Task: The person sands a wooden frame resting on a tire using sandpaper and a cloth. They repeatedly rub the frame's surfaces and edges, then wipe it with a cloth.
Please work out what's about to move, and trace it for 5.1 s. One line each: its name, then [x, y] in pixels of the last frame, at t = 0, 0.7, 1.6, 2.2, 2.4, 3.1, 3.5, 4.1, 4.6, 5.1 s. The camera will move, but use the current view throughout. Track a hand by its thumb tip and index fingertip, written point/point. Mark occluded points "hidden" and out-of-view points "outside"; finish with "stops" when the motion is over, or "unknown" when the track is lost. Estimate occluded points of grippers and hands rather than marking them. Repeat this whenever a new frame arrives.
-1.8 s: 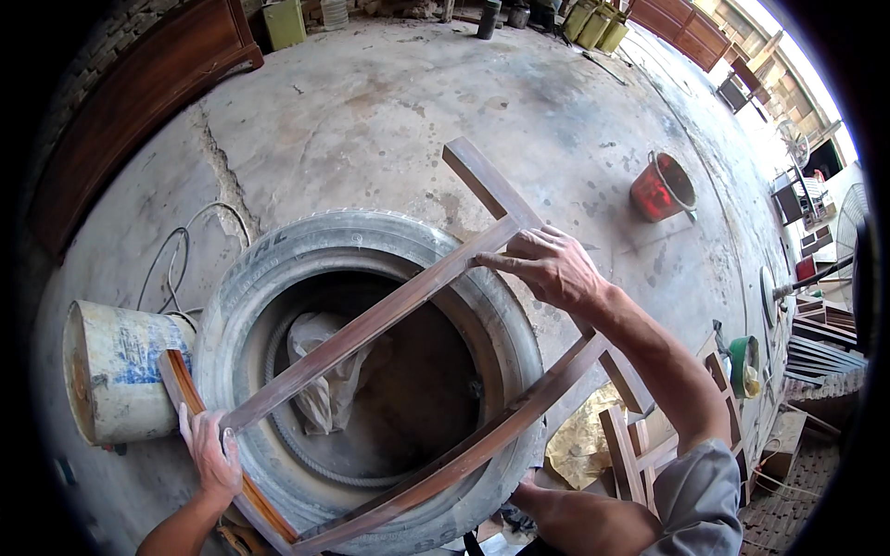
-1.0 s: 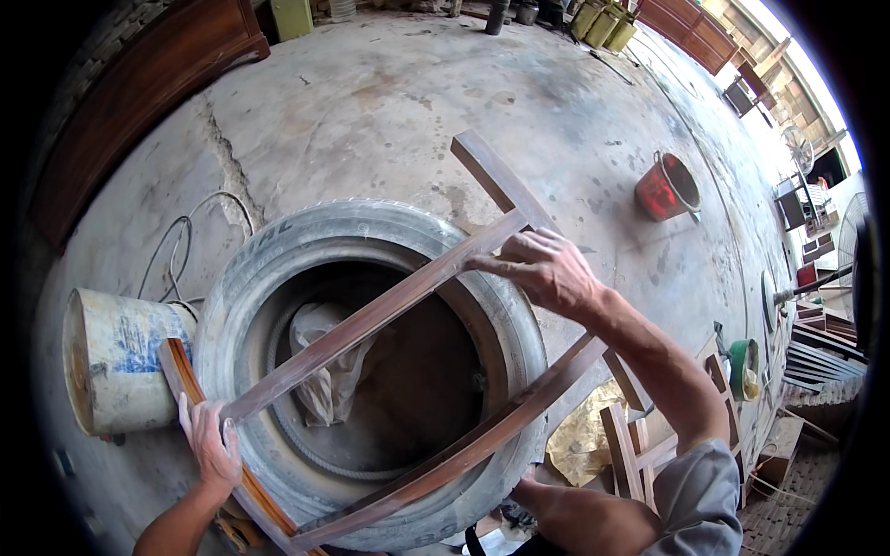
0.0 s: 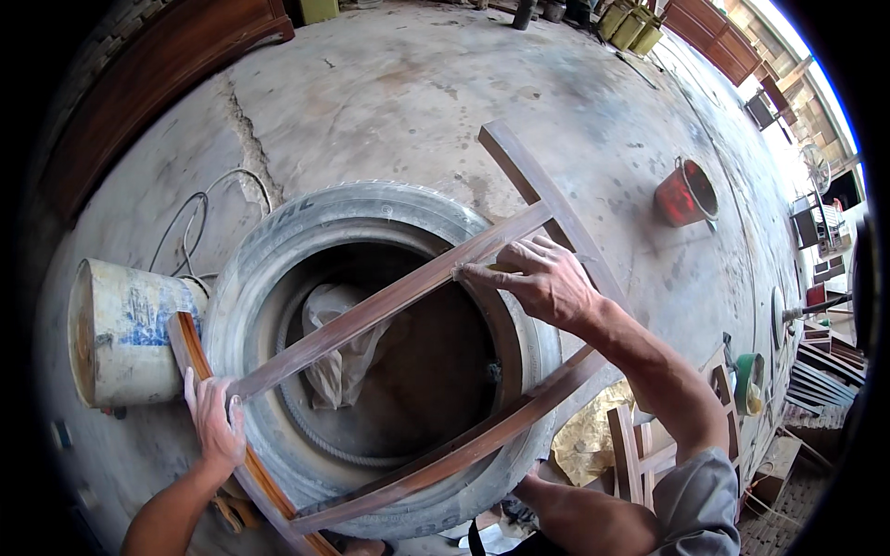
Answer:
brown wooden frame: [394, 297] [390, 299] [388, 302] [383, 304] [382, 305] [377, 307] stops
thin metal scraper blade: [515, 264] [512, 264] [508, 266] [516, 262] [493, 272] [476, 274] [487, 274] [467, 282] [494, 274] [467, 283]
right hand: [510, 282]/[465, 271] [501, 284]/[454, 276] [497, 283]/[449, 275] [504, 279]/[458, 270] [482, 297]/[433, 287] [473, 300]/[421, 291] [479, 296]/[430, 282] [469, 298]/[412, 297] [484, 292]/[432, 283] [470, 303]/[412, 298]

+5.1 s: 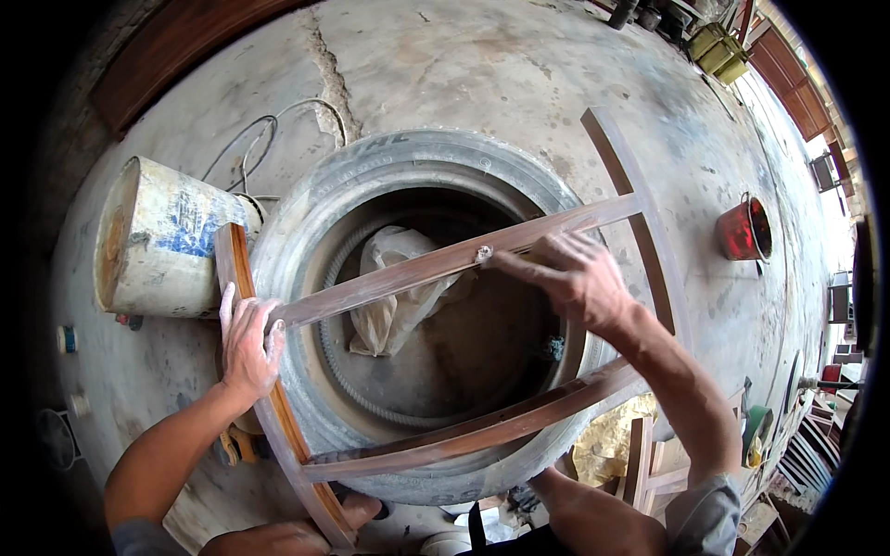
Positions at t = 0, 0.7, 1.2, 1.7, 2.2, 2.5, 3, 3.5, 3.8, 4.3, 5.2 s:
brown wooden frame: [445, 261] [442, 261] [441, 262] [439, 262] [436, 263] [435, 263] [436, 263] [452, 258] [463, 255] stops
thin metal scraper blade: [553, 253] [541, 253] [546, 255] [526, 258] [528, 257] [519, 258] [508, 261] [585, 252] [626, 247] [625, 245] [611, 247]
right hand: [549, 274]/[497, 255] [532, 277]/[481, 257] [544, 277]/[492, 256] [516, 283]/[462, 261] [520, 280]/[472, 259] [514, 282]/[458, 262] [497, 283]/[449, 263] [598, 269]/[570, 233] [595, 257]/[573, 234] [597, 254]/[572, 237] [585, 261]/[554, 239]

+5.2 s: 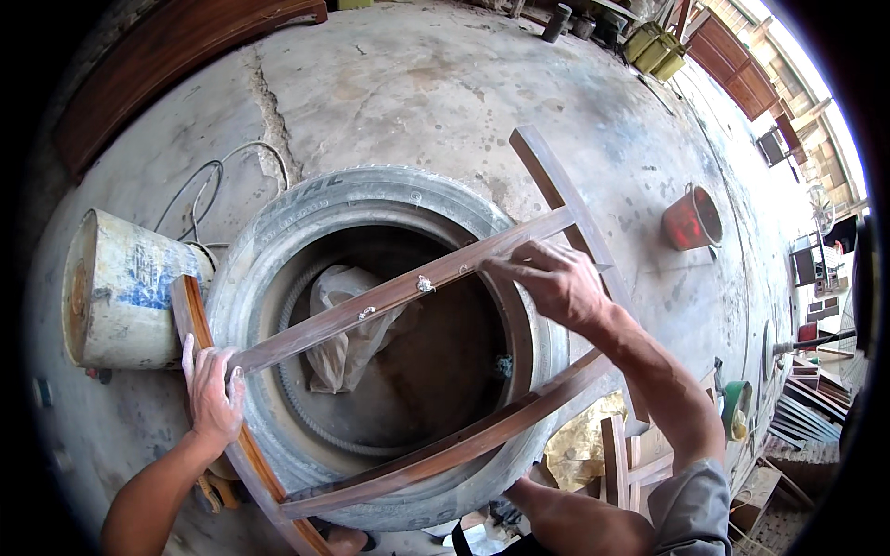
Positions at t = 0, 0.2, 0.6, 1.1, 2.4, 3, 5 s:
brown wooden frame: [406, 285] [407, 286] [406, 286] [405, 287] [395, 292] [391, 293] [383, 297]
thin metal scraper blade: [548, 263] [534, 269] [530, 269] [547, 263] [499, 278] [485, 288] [458, 295]
right hand: [524, 279]/[490, 263] [511, 285]/[477, 270] [503, 288]/[468, 271] [527, 275]/[496, 260] [483, 298]/[434, 286] [475, 303]/[424, 291] [444, 317]/[393, 302]

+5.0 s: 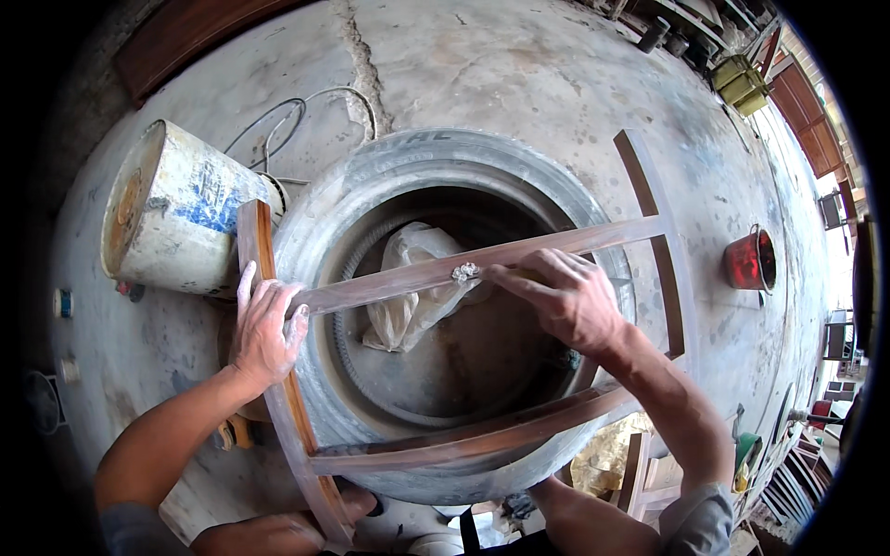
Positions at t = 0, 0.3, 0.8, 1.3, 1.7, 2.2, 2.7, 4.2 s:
brown wooden frame: [470, 263] [471, 261] [453, 351] [447, 402] [446, 408] [456, 352] [487, 337] [484, 389]
thin metal scraper blade: [553, 277] [539, 282] [507, 528] [468, 543] hidden hidden hidden hidden
left hand: [296, 310]/[300, 286] [296, 309]/[300, 286] [307, 299]/[296, 276] [326, 286]/[308, 259] [326, 291]/[319, 240] [331, 286]/[311, 267] [330, 290]/[313, 268] [332, 280]/[315, 267]
right hand: [532, 295]/[490, 269] [512, 301]/[471, 274] [495, 548]/[492, 543] [462, 545]/[466, 543] [466, 521]/[457, 500] [471, 515]/[465, 498] [465, 513]/[461, 496] [497, 513]/[494, 506]

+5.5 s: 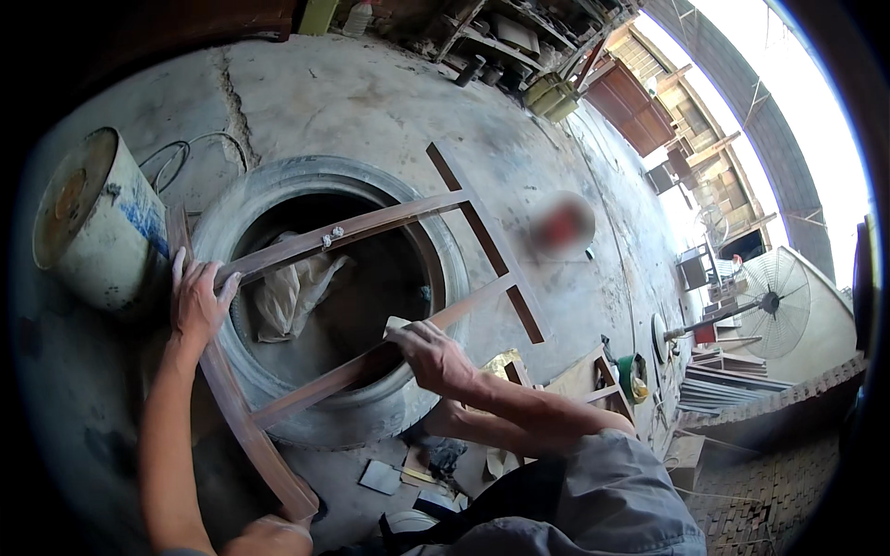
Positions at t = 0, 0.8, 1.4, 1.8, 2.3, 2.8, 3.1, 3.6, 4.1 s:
brown wooden frame: [362, 285] [355, 236] [348, 245] [361, 232] [368, 220] stops
brown and white sandpaper piece: [399, 329] [524, 242] [460, 150] [550, 288] [565, 356] [539, 331] [538, 329] [519, 293] [539, 329]
left hand: [233, 276]/[219, 268] [225, 292]/[215, 276] [216, 301]/[211, 279] [217, 292]/[209, 272] [211, 279]/[202, 268] stops
right hand: [403, 352]/[388, 328] [506, 235]/[519, 225] [452, 148]/[460, 142] [539, 283]/[550, 272] [550, 370]/[562, 352] [522, 339]/[532, 319] [524, 334]/[532, 316] [511, 312]/[517, 294] [527, 337]/[532, 316]

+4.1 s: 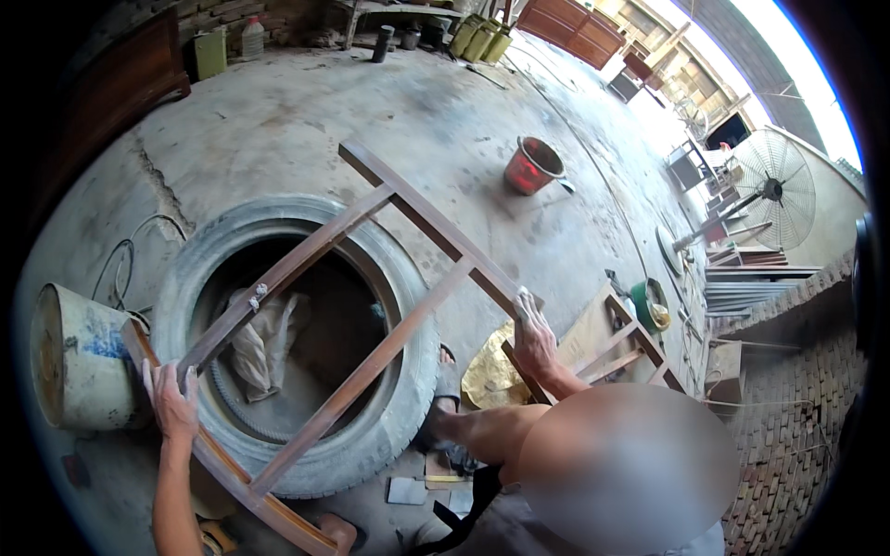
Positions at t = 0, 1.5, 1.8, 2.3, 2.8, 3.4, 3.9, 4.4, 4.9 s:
brown wooden frame: [302, 254] [293, 276] [288, 280] [294, 281] stops
brown and white sandpaper piece: [526, 302] [434, 202] [408, 187] [399, 170] [362, 146] [379, 152] [370, 155] [387, 164] [377, 156]
left hand: [186, 372]/[177, 363] [197, 383]/[183, 368] stops
right hand: [515, 314]/[515, 290] [428, 220]/[419, 199] [408, 202]/[401, 184] [395, 187]/[387, 168] [361, 163]/[356, 149] [375, 171]/[369, 155] stops

